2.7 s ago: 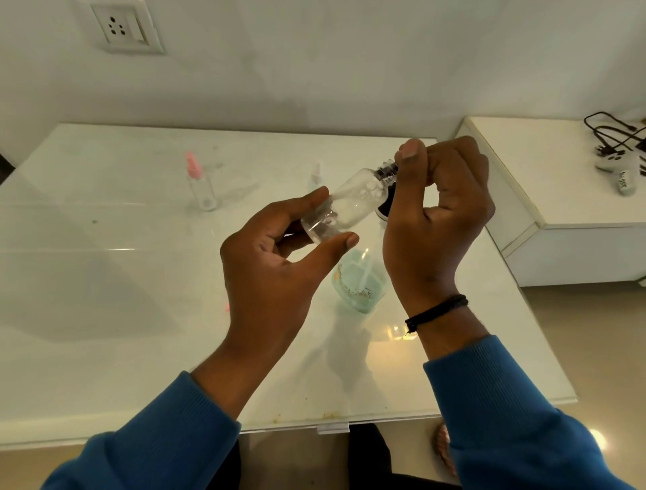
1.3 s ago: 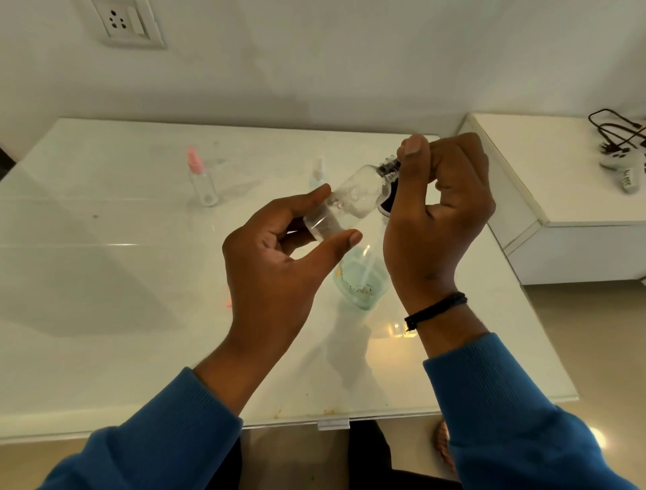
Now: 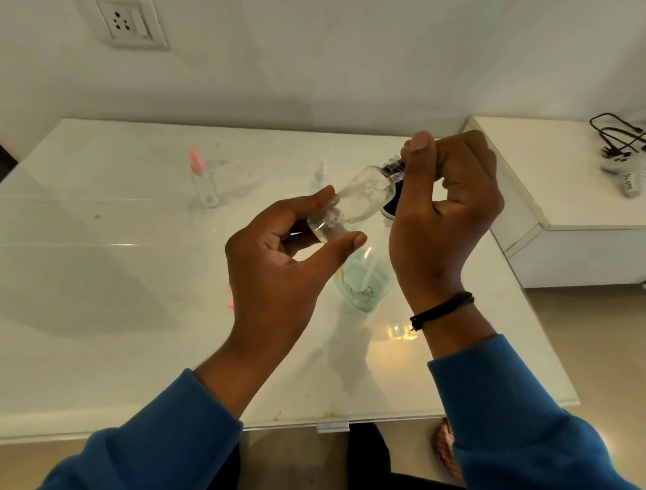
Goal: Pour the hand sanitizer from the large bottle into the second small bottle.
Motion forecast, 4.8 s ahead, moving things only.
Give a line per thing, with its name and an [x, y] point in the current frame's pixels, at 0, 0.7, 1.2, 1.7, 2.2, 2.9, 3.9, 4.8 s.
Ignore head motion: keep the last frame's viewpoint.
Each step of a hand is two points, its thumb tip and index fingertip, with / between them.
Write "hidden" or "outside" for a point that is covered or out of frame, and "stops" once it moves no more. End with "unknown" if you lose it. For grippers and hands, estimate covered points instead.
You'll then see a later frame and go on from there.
right hand: [431, 142]/[412, 182] [430, 143]/[410, 180] [426, 151]/[405, 181] [430, 141]/[409, 180] [430, 153]/[406, 181] [429, 151]/[409, 183] [430, 148]/[411, 183] [427, 155]/[406, 185]

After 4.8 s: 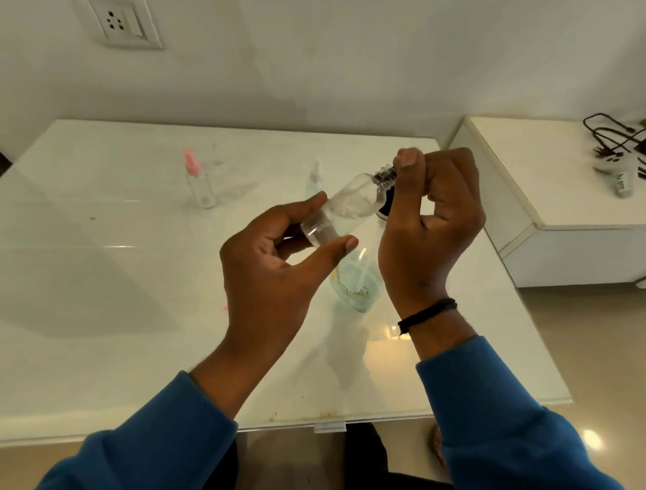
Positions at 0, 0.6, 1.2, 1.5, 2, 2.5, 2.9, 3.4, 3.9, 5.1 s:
right hand: [419, 156]/[399, 186] [423, 147]/[404, 187] [420, 145]/[403, 184] [421, 146]/[402, 184] [422, 152]/[401, 184] [421, 143]/[402, 181] [424, 144]/[402, 181] [424, 148]/[402, 181] [423, 143]/[403, 180] [424, 150]/[402, 181]

